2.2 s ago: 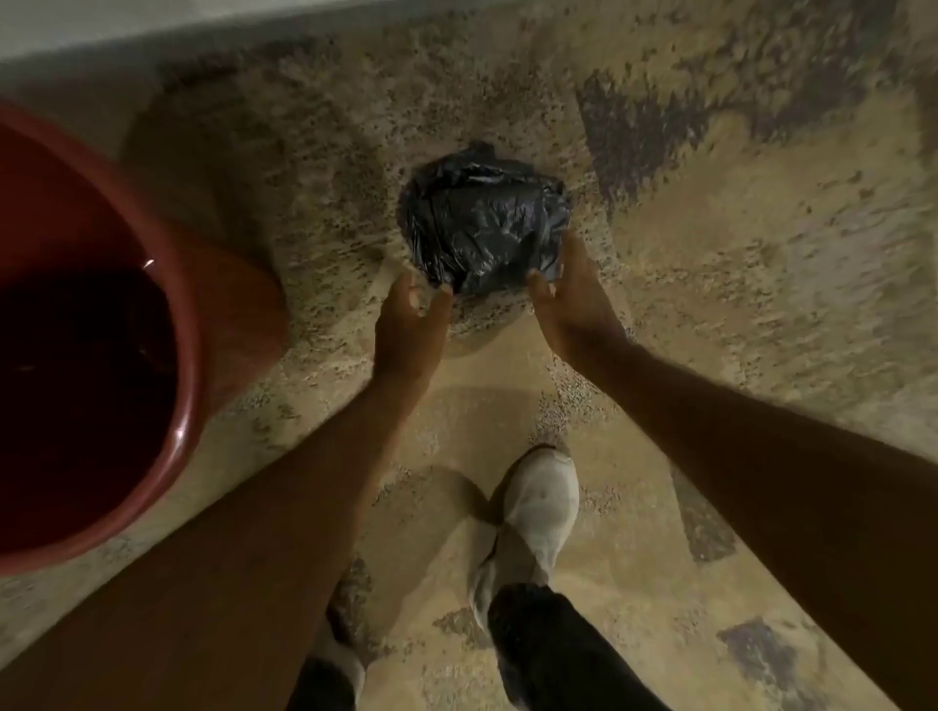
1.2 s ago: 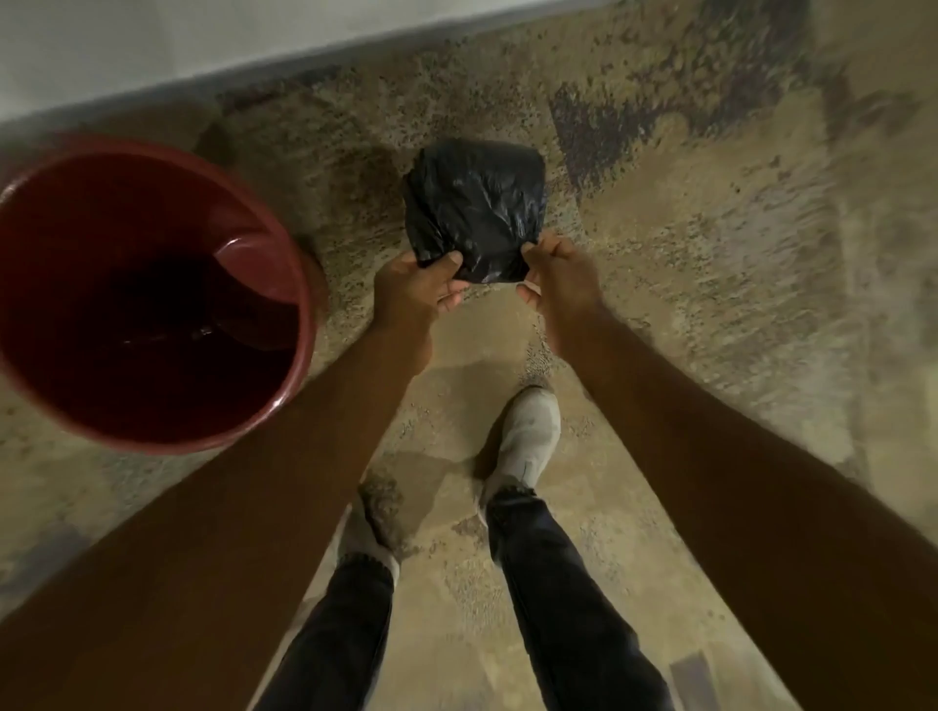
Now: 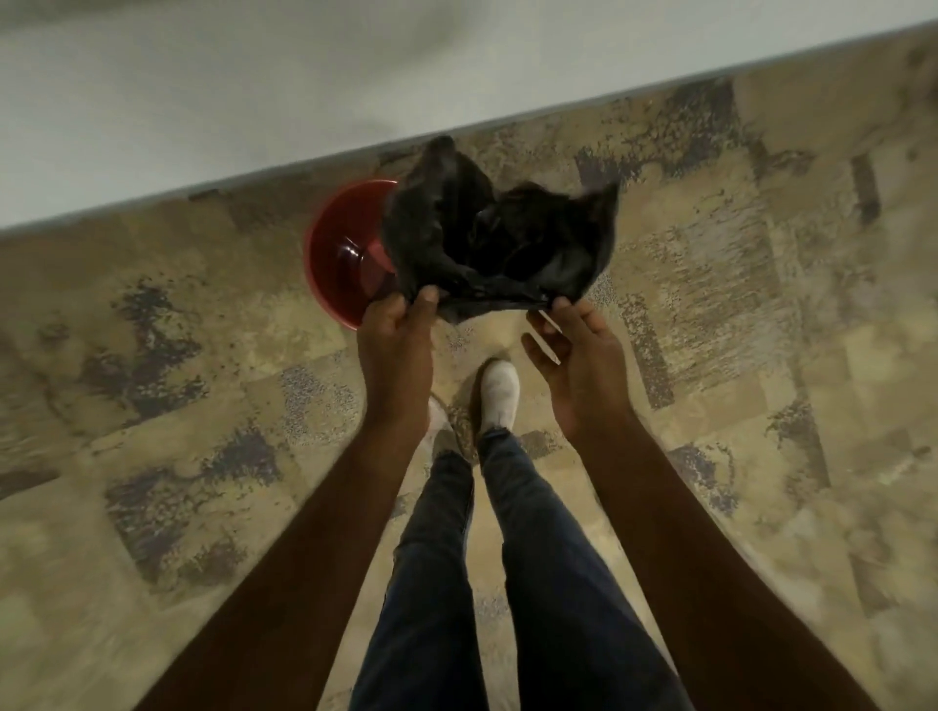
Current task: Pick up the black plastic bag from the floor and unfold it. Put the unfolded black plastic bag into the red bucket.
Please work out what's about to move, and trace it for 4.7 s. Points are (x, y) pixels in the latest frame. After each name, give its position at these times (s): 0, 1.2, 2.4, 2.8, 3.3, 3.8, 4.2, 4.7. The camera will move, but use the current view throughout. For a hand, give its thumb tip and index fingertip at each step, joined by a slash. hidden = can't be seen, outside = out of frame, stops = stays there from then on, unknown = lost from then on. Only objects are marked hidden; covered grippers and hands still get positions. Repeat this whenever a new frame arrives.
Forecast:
black plastic bag: (498, 242) (504, 258) (529, 247) (462, 235) (396, 261) (390, 274) (378, 249) (382, 258)
left hand: (430, 292)/(441, 307) (366, 223)/(388, 223) (374, 214)/(394, 213) (339, 285)/(356, 314) (260, 269)/(284, 290) (319, 319)/(326, 332) (243, 264)/(269, 279) (310, 293)/(314, 305)
right hand: (554, 306)/(550, 308) (620, 222)/(606, 218) (675, 242)/(666, 213) (580, 264)/(568, 249) (500, 235)/(487, 222) (483, 295)/(477, 291) (471, 191)/(467, 232) (455, 230)/(469, 258)

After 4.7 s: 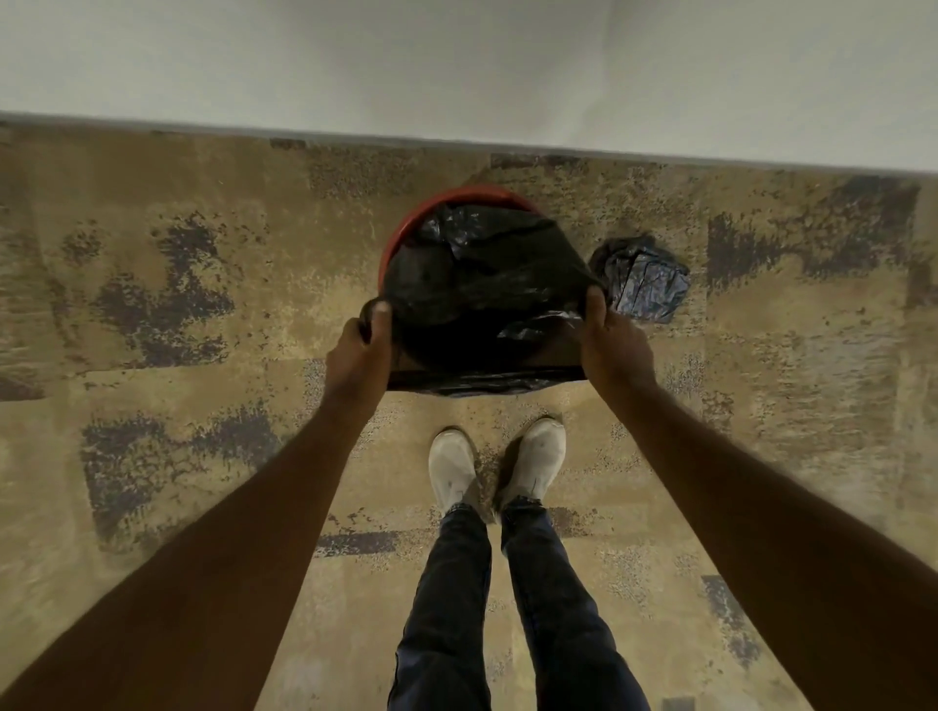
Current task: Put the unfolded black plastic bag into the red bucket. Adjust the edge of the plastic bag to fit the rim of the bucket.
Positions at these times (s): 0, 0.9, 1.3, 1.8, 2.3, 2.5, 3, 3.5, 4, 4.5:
black plastic bag: (485, 301) (478, 307) (476, 298) (480, 298) (484, 293) (487, 296) (482, 287) (477, 293) (483, 287) (478, 283)
left hand: (386, 319)/(383, 329) (363, 311)/(379, 323) (372, 272)/(391, 280) (399, 253)/(398, 263) (407, 259)/(404, 256) (422, 289)/(409, 255) (386, 224)/(387, 227) (412, 208)/(405, 224) (388, 243)/(400, 251) (451, 281)/(456, 252)
right hand: (590, 295)/(586, 327) (589, 313)/(574, 306) (579, 264)/(572, 258) (573, 240)/(568, 228) (575, 232)/(566, 222) (576, 229)/(568, 218) (556, 198)/(551, 191) (529, 192)/(527, 195) (562, 231)/(556, 239) (475, 285)/(463, 267)

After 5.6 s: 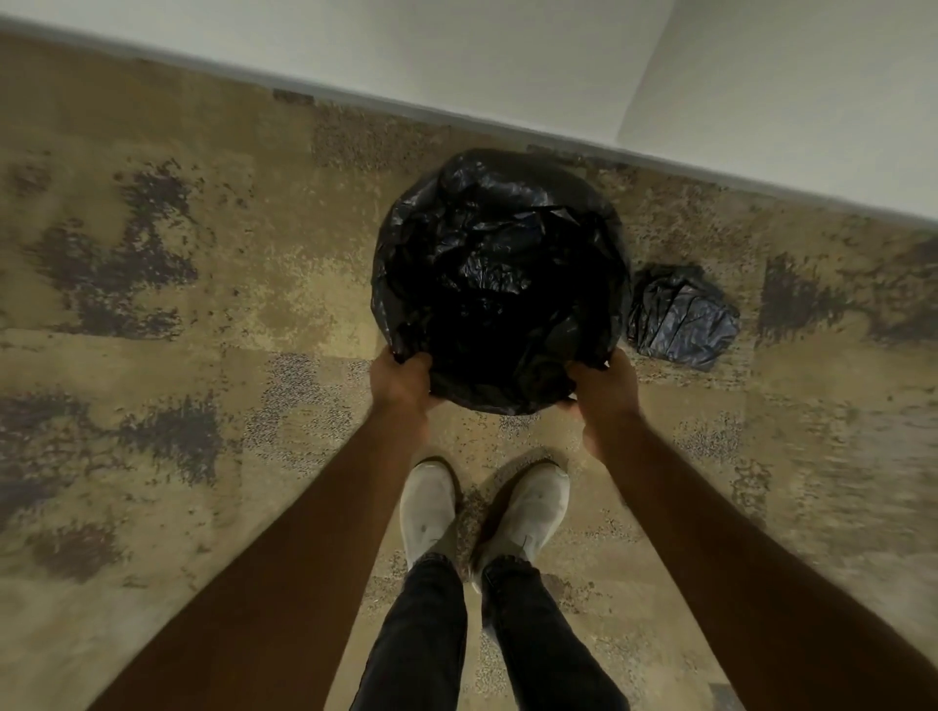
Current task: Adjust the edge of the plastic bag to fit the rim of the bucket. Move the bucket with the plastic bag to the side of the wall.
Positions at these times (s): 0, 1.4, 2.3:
black plastic bag: (501, 281) outside outside
red bucket: (501, 286) outside outside
left hand: (424, 361)/(418, 338) outside outside
right hand: (568, 369)/(581, 345) outside outside

